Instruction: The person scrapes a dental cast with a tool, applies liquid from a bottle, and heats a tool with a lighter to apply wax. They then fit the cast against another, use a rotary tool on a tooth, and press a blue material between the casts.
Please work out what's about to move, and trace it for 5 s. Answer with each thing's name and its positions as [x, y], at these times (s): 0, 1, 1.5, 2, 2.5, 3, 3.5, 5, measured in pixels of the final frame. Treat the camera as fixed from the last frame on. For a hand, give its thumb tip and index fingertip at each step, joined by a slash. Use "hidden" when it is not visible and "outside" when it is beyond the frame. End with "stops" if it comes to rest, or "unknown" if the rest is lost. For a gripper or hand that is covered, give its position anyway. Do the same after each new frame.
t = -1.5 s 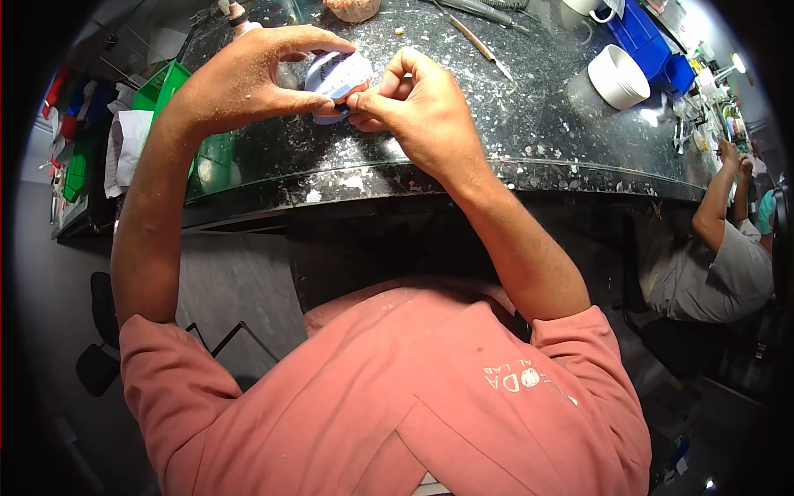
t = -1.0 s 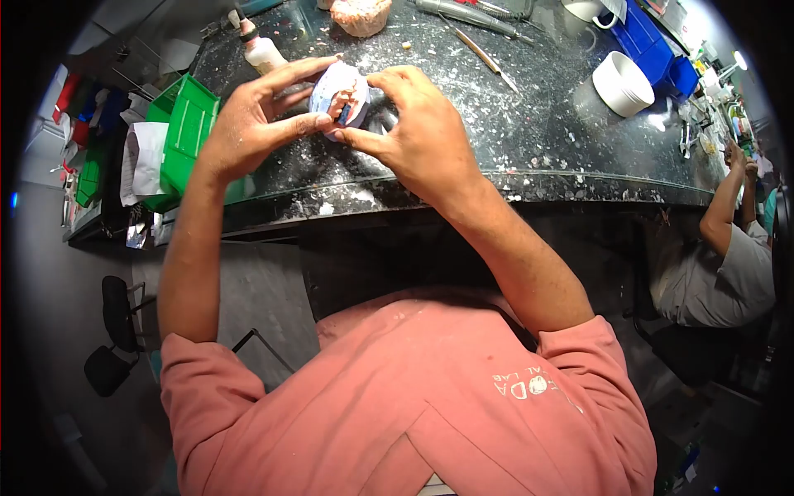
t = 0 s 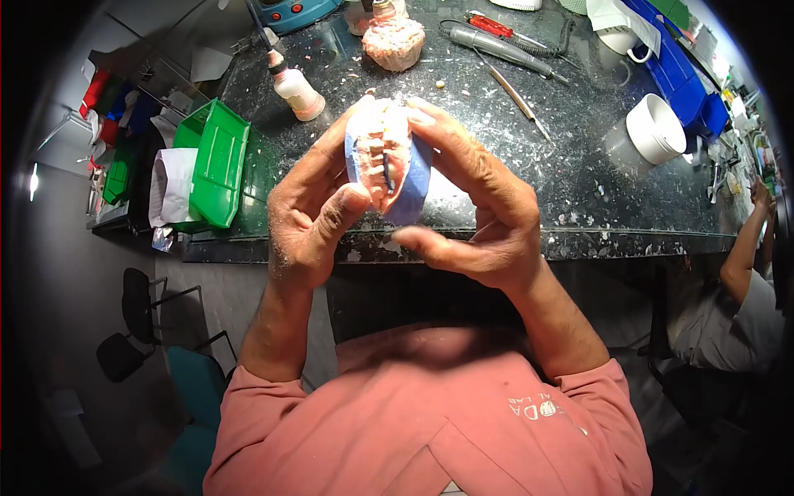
upper dental cast with blue base and handwriting: [368, 154] [378, 152] [374, 153] [342, 123] [348, 135] [328, 131] stops
horseshoe-shaped lower dental cast with waxed tooth: [408, 167] [417, 169] [412, 169] [458, 134] [527, 140] [441, 120] [383, 96] [404, 146]
small blue articulating paper: [387, 171] [399, 170] [392, 168] [364, 137] [366, 151] hidden hidden hidden
grey rotary handpiece: [502, 51] [502, 51] [502, 51] [502, 51] [502, 51] [502, 51] [489, 47] [462, 131]
left hand: [362, 204]/[356, 108] [376, 201]/[359, 114] [369, 195]/[361, 119] [347, 150]/[330, 103] [351, 150]/[343, 105] [338, 122]/[398, 51] [323, 21]/[443, 32] [367, 78]/[440, 86]
right hand: [404, 236]/[418, 128] [408, 242]/[430, 130] [405, 240]/[423, 131] [432, 196]/[481, 84] [474, 275]/[570, 111] [382, 196]/[484, 91] [504, 73]/[537, 74] [453, 171]/[429, 114]

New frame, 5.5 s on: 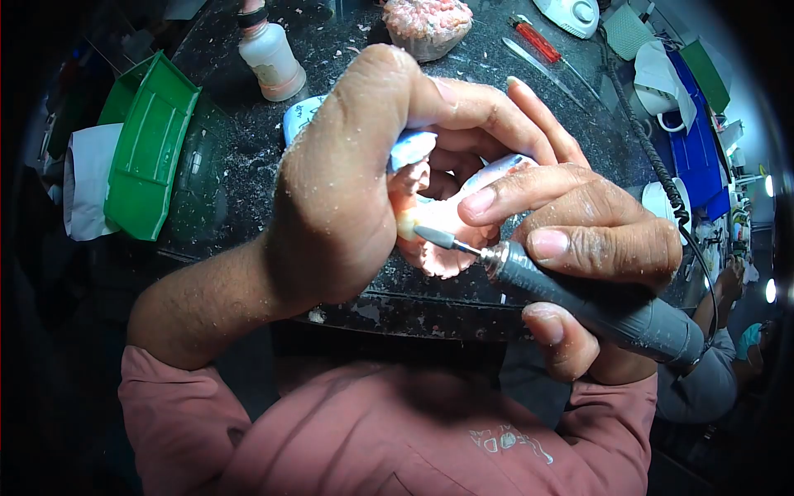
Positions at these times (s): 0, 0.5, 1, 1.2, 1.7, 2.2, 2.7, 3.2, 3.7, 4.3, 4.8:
horseshoe-shaped lower dental cast with waxed tooth: [447, 223] [447, 222] [443, 223] [436, 189] [431, 197] [443, 196] [446, 200] [447, 201] [448, 201] [450, 204] [426, 162]
grey rotary handpiece: [593, 301] [598, 311] [591, 311] [610, 324] [568, 347] [576, 340] [579, 343] [583, 344] [583, 345] [581, 343] [677, 91]
left hand: [436, 140]/[495, 102] [448, 161]/[464, 115] [408, 151]/[444, 133] [330, 41]/[507, 56] [227, 21]/[530, 24] [266, 31]/[530, 38] [278, 45]/[536, 40] unknown
right hand: [535, 341]/[521, 251] [532, 337]/[523, 258] [531, 340]/[527, 260] [552, 360]/[602, 275] [498, 362]/[541, 309] [494, 353]/[533, 320] [491, 358]/[540, 298] [487, 354]/[547, 279] [495, 371]/[564, 299] [485, 367]/[545, 296] [657, 77]/[643, 92]

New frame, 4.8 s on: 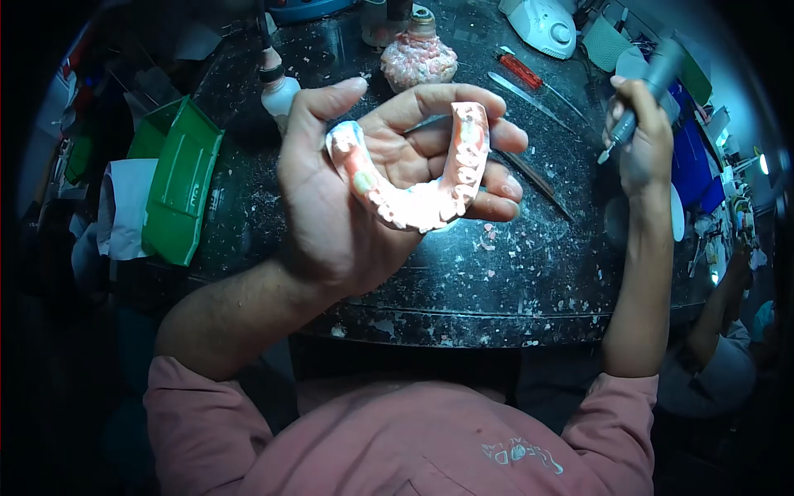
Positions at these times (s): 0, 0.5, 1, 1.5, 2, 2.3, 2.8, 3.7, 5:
upper dental cast with blue base and handwriting: [341, 172] [341, 172] [341, 172] [341, 172] [354, 152] [431, 86] [434, 95] [443, 107] [477, 146]
horseshoe-shaped lower dental cast with waxed tooth: [419, 192] [414, 174] [446, 245] [511, 146] [514, 111] [549, 92] [555, 117] [514, 132] [525, 203]
grey rotary handpiece: [644, 94] [582, 92] [586, 100] stops
left hand: [347, 67]/[491, 91] [384, 90]/[485, 94] [441, 80]/[501, 170] [374, 155]/[363, 126] [371, 187]/[356, 130] [410, 78]/[460, 69] [425, 102]/[440, 62] [480, 142]/[456, 42] [485, 266]/[495, 79]
right hand: [623, 86]/[613, 103] [578, 110]/[594, 131] [456, 222]/[454, 163] [536, 110]/[531, 111] [551, 95]/[512, 103] [590, 82]/[540, 74] [504, 198]/[593, 72] [480, 216]/[542, 72] [511, 231]/[558, 114]

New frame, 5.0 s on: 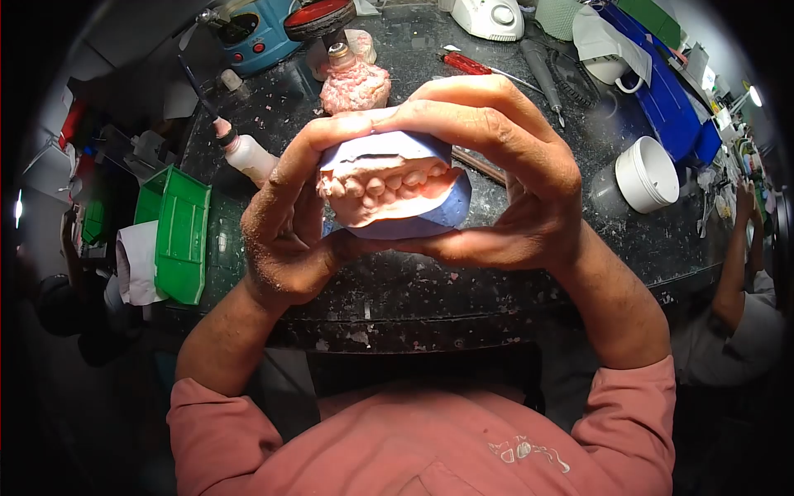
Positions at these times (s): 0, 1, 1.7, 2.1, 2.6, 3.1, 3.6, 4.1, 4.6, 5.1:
upper dental cast with blue base and handwriting: [383, 164] [372, 148] [382, 168] [376, 186] [410, 267] [397, 218] [415, 268] [409, 251] [406, 259] [441, 332]
horseshoe-shaped lower dental cast with waxed tooth: [404, 212] [347, 210] [369, 236] [370, 260] [419, 298] [369, 280] [342, 363] [345, 353] [334, 357] [328, 387]
left hand: [383, 277]/[343, 110] [379, 248]/[319, 106] [396, 269]/[347, 140] [404, 290]/[329, 135] [410, 312]/[363, 221] [411, 313]/[297, 155] [421, 348]/[353, 176] [403, 372]/[357, 171] [407, 380]/[361, 171] [396, 320]/[396, 212]
right hand: [418, 238]/[404, 118] [414, 209]/[404, 97] [424, 201]/[395, 121] [401, 232]/[382, 128] [377, 263]/[340, 178] [389, 281]/[348, 161] [396, 324]/[353, 214] [396, 318]/[364, 214] [401, 318]/[361, 203] [405, 319]/[349, 191]

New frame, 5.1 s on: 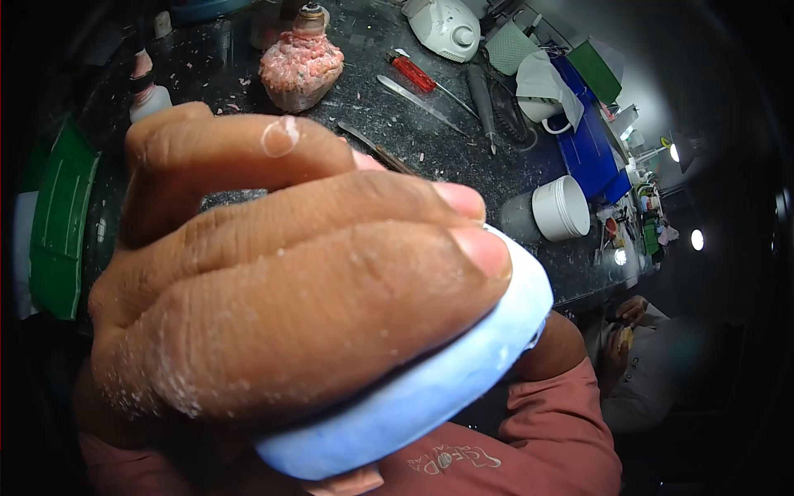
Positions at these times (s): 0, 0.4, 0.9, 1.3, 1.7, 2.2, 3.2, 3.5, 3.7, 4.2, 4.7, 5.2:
upper dental cast with blue base and handwriting: [428, 372] [428, 371] [376, 234] [384, 184] [370, 181] [368, 149] [390, 149] [404, 136] [413, 139] [402, 147] [417, 130] [303, 108]
horseshoe-shaped lower dental cast with waxed tooth: [349, 482] [343, 485] [382, 327] [354, 285] [343, 281] [342, 239] [364, 234] [378, 225] [388, 225] [382, 214] [418, 210] [317, 213]
left hand: [401, 372]/[560, 251] [399, 386]/[566, 251] [388, 384]/[364, 125] [320, 349]/[382, 96] [353, 360]/[405, 96] [378, 314]/[378, 74] [334, 320]/[387, 66] [337, 314]/[356, 67] [330, 304]/[354, 74] [306, 235]/[377, 74] [350, 272]/[336, 67] [372, 291]/[299, 74]
right hand: [380, 361]/[319, 186] [404, 395]/[336, 170] [384, 331]/[352, 149] [379, 260]/[482, 120] [377, 250]/[450, 115] [391, 280]/[448, 102] [380, 230]/[514, 75] [387, 244]/[527, 80] [393, 252]/[565, 93] [386, 219]/[525, 83] [391, 244]/[500, 90] [455, 226]/[438, 105]

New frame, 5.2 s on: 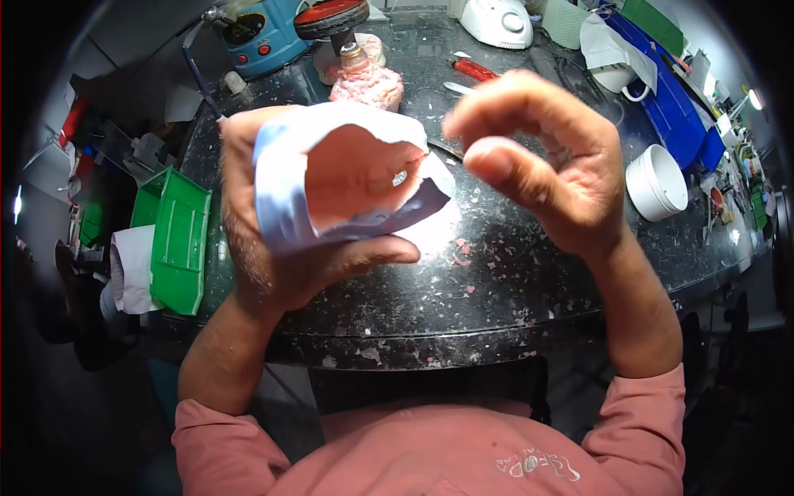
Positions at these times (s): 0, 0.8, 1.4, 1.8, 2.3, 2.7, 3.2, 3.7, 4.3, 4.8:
upper dental cast with blue base and handwriting: [337, 145] [392, 236] [402, 256] [341, 237] [339, 234] [321, 136] [390, 168] [410, 169] [417, 157] [425, 159]
horseshoe-shaped lower dental cast with waxed tooth: [366, 217] [422, 325] [438, 345] [378, 292] [374, 286] [344, 211] [347, 214] [393, 219] [421, 221] [421, 223]
left hand: [414, 274]/[335, 118] [434, 239]/[386, 147] [422, 240]/[410, 180] [421, 275]/[329, 128] [379, 312]/[357, 127] [393, 296]/[370, 147] [405, 289]/[406, 148] [409, 300]/[352, 92] [401, 240]/[340, 112] [393, 245]/[353, 123]
right hand: [466, 212]/[448, 109] [419, 244]/[403, 199] [422, 260]/[410, 216] [408, 304]/[409, 204] [415, 301]/[418, 202] [411, 282]/[411, 135] [422, 262]/[430, 133] [435, 257]/[443, 118] [422, 236]/[456, 109] [419, 248]/[451, 112]

